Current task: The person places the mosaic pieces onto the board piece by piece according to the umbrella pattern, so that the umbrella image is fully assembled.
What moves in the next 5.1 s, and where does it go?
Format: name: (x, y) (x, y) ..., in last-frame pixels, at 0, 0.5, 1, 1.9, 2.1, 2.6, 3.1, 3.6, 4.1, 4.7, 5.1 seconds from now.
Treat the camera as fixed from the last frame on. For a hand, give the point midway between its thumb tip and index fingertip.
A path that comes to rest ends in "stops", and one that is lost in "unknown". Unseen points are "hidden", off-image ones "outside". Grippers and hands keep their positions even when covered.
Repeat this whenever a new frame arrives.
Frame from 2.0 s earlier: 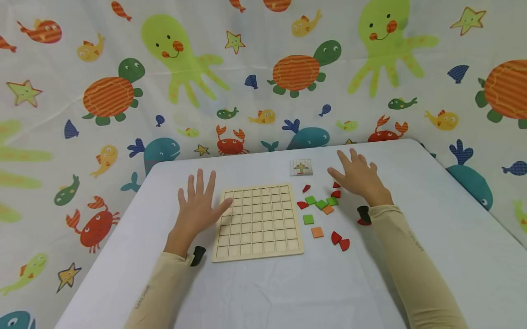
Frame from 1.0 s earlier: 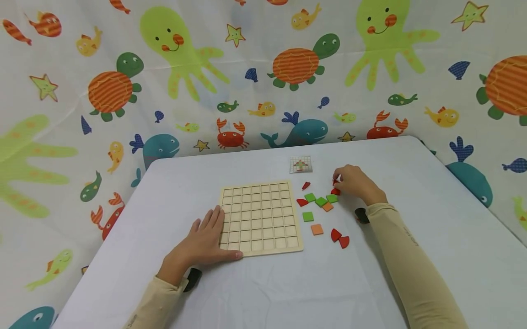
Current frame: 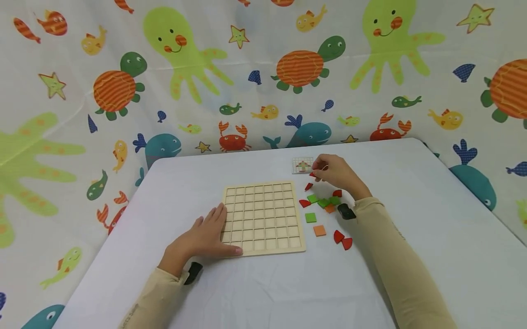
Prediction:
red triangle tile: (313, 175) (271, 178) (264, 189) stops
right hand: (309, 172) (266, 177) (259, 188) (257, 192) (256, 193) (257, 190) (264, 178) (302, 163) (321, 167) (305, 179) (304, 178)

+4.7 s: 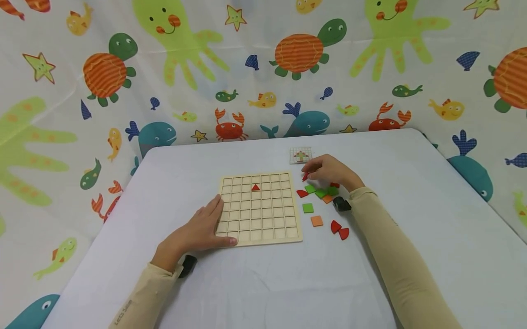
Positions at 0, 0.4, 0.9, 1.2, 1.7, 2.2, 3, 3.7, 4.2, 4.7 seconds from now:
red quarter-circle tile: (306, 176) (303, 173) (292, 166) (276, 166) (247, 182) (245, 195) stops
right hand: (300, 174) (299, 174) (287, 163) (270, 163) (241, 179) (240, 191) (242, 193) (253, 180) (297, 174) (307, 186)

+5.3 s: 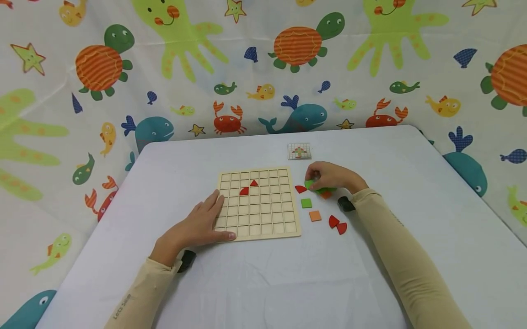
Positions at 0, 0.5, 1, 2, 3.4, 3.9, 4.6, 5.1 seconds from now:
green square tile: (310, 184) (306, 176) (288, 175) (251, 178) stops
right hand: (304, 185) (300, 172) (282, 172) (246, 175) (249, 175) (280, 158) (320, 169) (321, 171)

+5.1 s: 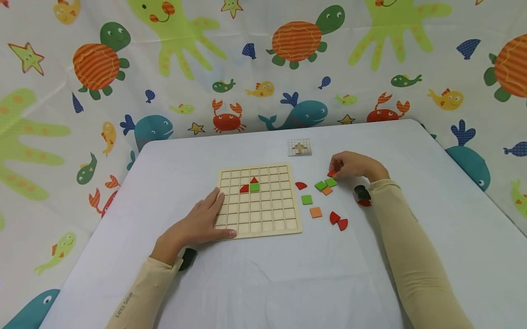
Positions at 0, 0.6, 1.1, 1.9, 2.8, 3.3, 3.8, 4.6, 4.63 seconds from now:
red quarter-circle tile: (332, 174) (329, 167) (305, 154) (270, 174) (264, 186) stops
right hand: (329, 176) (324, 165) (301, 152) (267, 173) (261, 184) (259, 184) (267, 175) (295, 181) (295, 181)

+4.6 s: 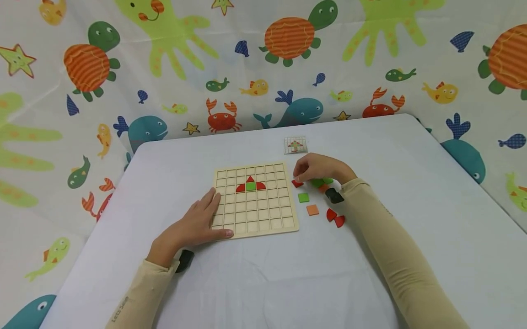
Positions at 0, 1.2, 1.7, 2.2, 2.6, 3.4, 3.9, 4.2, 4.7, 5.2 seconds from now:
red quarter-circle tile: (297, 183) (293, 180) (278, 169) (245, 175) (228, 188) (224, 201) stops
right hand: (291, 180) (289, 181) (273, 167) (240, 174) (224, 187) (218, 198) (220, 189) (243, 173) (294, 165) (315, 166)

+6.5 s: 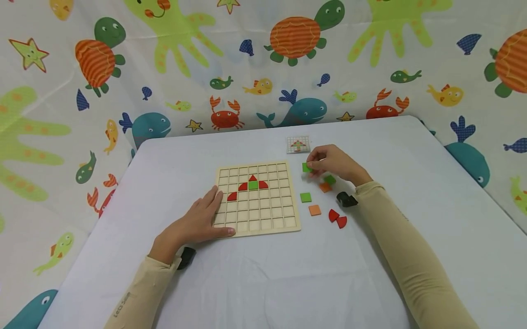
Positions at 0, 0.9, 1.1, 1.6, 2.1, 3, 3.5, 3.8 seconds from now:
green square tile: (307, 167) (253, 178) (248, 184) (244, 194) stops
right hand: (303, 165) (250, 175) (244, 181) (239, 191) (237, 191) (257, 182) (290, 179) (303, 179)

